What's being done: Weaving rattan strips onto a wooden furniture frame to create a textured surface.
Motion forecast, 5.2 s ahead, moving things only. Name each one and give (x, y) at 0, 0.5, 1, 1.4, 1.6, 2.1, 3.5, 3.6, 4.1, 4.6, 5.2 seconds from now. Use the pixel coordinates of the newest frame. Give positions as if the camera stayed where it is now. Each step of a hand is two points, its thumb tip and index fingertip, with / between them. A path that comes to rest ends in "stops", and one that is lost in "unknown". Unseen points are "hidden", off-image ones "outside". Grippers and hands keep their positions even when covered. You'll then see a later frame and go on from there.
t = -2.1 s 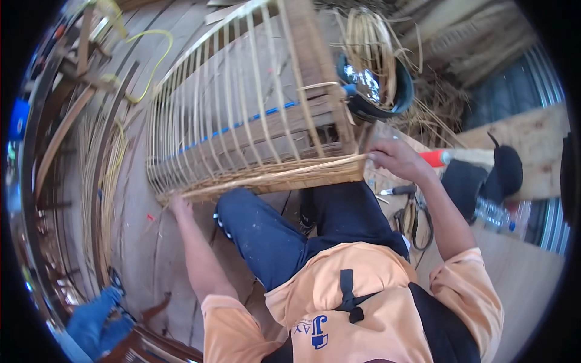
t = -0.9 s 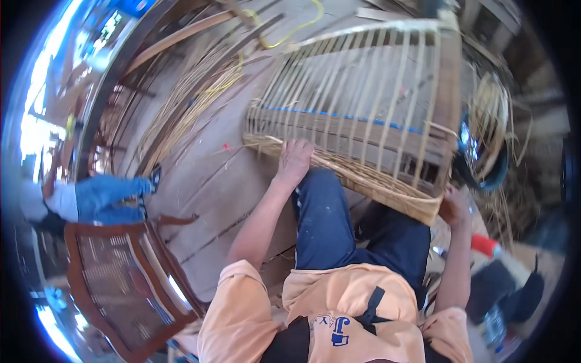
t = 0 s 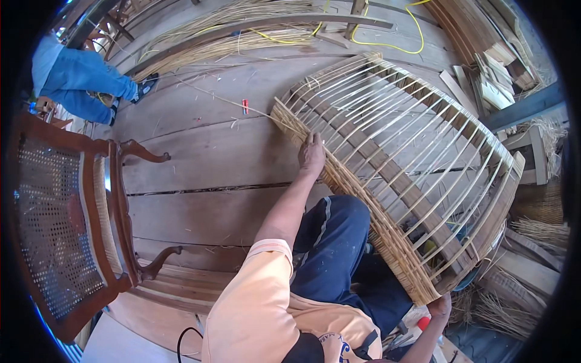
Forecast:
thin pale rattan strip: (336, 168) (380, 237) (481, 342) (454, 323) (472, 308) (489, 277) hidden hidden hidden hidden hidden
left hand: (322, 145)/(319, 134) (322, 115)/(324, 108) (494, 261)/(509, 254) (439, 285)/(445, 283) (418, 271)/(421, 265) (351, 238)/(352, 222) (355, 241)/(356, 223) (350, 237)/(353, 220) (373, 241)/(365, 245) (379, 241)/(381, 241) (374, 246)/(379, 248)
right hand: (442, 290)/(439, 274) (442, 284)/(439, 284) outside (441, 341)/(437, 342) (442, 331)/(436, 336) (461, 302)/(458, 302) (443, 323)/(441, 324) (442, 324)/(439, 324) (432, 311)/(430, 313) (435, 281)/(444, 281) (416, 279)/(420, 271)

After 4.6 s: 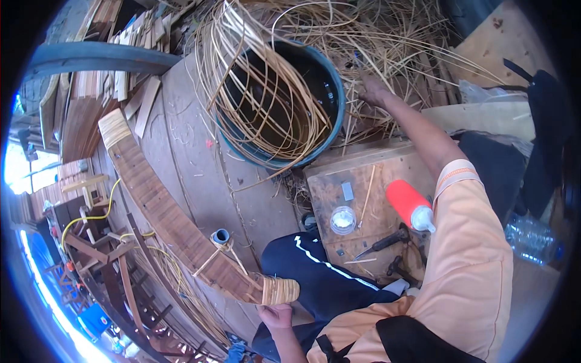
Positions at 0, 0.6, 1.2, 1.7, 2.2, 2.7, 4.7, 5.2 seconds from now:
long tan rattan strip: hidden hidden hidden hidden hidden hidden (288, 197) (304, 193)
left hand: (253, 299)/(261, 284) (261, 297)/(267, 285) (256, 299)/(263, 287) (247, 295)/(251, 281) (244, 293)/(252, 275) (246, 293)/(254, 274) (302, 249)/(310, 240) (322, 251)/(320, 228)
right hand: (358, 94)/(359, 70) (359, 129)/(348, 120) (392, 108)/(394, 108) (369, 116)/(368, 113) (367, 101)/(367, 100) (353, 84)/(354, 89) (298, 201)/(291, 200) (408, 231)/(408, 222)

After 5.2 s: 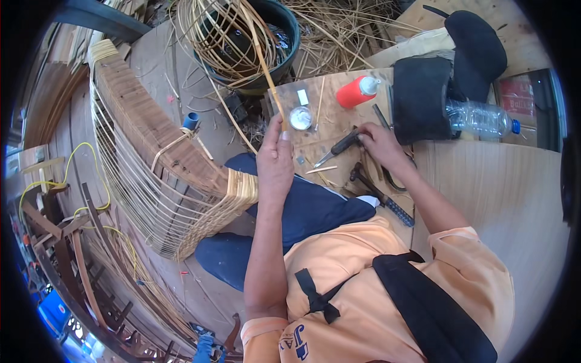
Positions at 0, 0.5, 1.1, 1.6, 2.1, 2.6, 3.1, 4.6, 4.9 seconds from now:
long tan rattan strip: (270, 80) (259, 88) (264, 78) (272, 40) outside (256, 19) (217, 64) (231, 64) outside
coil of rattan strips: (227, 36) (227, 36) (227, 36) (227, 36) (227, 36) (227, 36) (227, 36) (229, 16) (225, 18)
left hand: (286, 134)/(282, 119) (273, 140)/(274, 127) (293, 143)/(286, 131) (321, 153)/(306, 123) (313, 183)/(310, 168) (309, 182)/(306, 172) stops
right hand: (362, 137)/(361, 131) (378, 169)/(389, 142) (343, 153)/(344, 140) (311, 77)/(298, 64) outside (223, 91)/(214, 62) (253, 62)/(253, 57) (253, 59)/(261, 38) (226, 10)/(229, 9)

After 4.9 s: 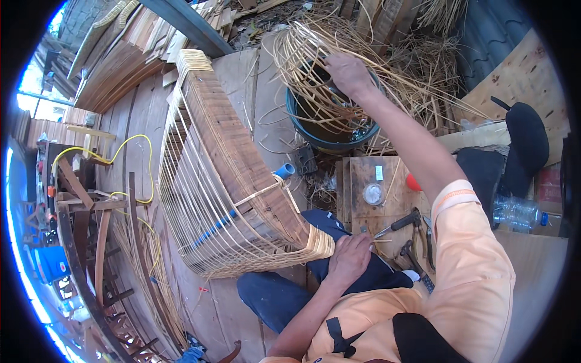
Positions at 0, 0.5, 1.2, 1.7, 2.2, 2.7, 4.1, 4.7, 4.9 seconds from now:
long tan rattan strip: (313, 45) (310, 67) (369, 111) (353, 139) (351, 150) (381, 200) (279, 237) (298, 263) (302, 255)
left hand: (368, 248)/(370, 239) (368, 250)/(370, 240) (365, 246)/(367, 239) (361, 244)/(363, 239) (364, 244)/(364, 237) (368, 265)/(368, 251) outside (219, 362)/outside (282, 302)/(274, 291)
right hand: (327, 66)/(329, 66) (325, 79)/(330, 79) (367, 116)/(373, 103) (352, 178)/(347, 171) (364, 153)/(362, 150) (369, 261)/(363, 262) (330, 131)/(326, 128) (334, 155)/(332, 152) (331, 178)/(330, 175)

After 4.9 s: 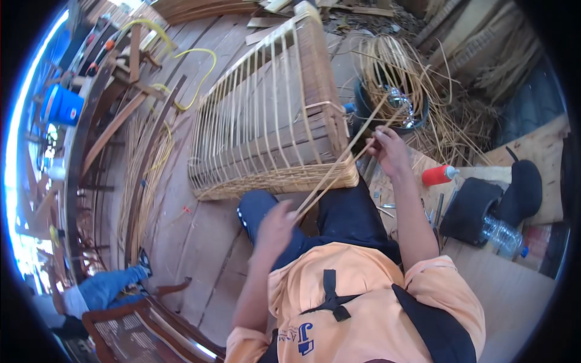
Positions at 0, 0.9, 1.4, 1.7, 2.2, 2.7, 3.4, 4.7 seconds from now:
long tan rattan strip: (331, 180) (282, 240) (298, 220) (290, 224) (297, 244) (303, 210) (306, 214) (323, 208)
small dark metal shaving tool: hidden hidden hidden hidden hidden hidden (396, 239) (337, 233)
left hand: (289, 218)/(286, 207) (270, 254)/(272, 263) (241, 268)/(241, 277) (231, 271)/(232, 281) (238, 253)/(230, 245) (285, 232)/(291, 238) (294, 245)/(301, 235) (307, 235)/(312, 225)
right hand: (380, 132)/(379, 130) (337, 197)/(332, 192) (353, 164)/(348, 162) (358, 164)/(354, 160) (329, 194)/(326, 197) (425, 203)/(425, 199) (398, 237)/(402, 226) (363, 239)/(356, 221)

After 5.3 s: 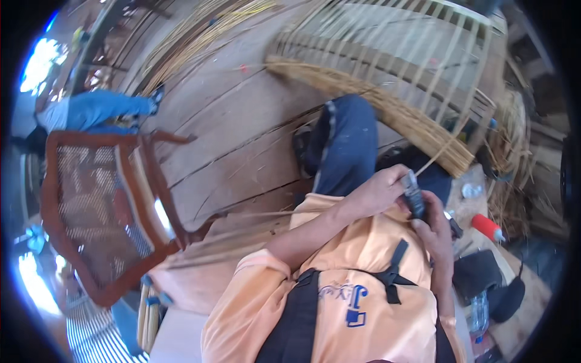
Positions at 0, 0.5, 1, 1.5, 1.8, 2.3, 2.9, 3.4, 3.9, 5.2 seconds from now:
long tan rattan strip: (436, 156) (422, 152) (407, 152) (426, 161) (435, 168) (422, 179) (428, 180) (418, 189) (411, 172) (360, 110)
small dark metal shaving tool: (414, 195) (421, 182) (402, 180) (415, 196) (425, 203) (449, 197) (451, 202) (446, 193) (454, 198) hidden
left hand: (407, 183)/(410, 183) (384, 175)/(387, 173) (374, 178)/(377, 175) (387, 187)/(390, 185) (405, 202)/(399, 194) (401, 208)/(396, 208) (422, 202)/(414, 199) (411, 208)/(402, 208) (398, 183)/(394, 185) (352, 131)/(359, 127)
right hand: (412, 222)/(418, 192) (419, 191)/(416, 184) (398, 193)/(397, 177) (414, 209)/(407, 190) (424, 216)/(421, 197) (452, 209)/(442, 192) (455, 213)/(446, 195) (450, 203)/(441, 195) (452, 201)/(448, 191) (439, 244)/(439, 245)

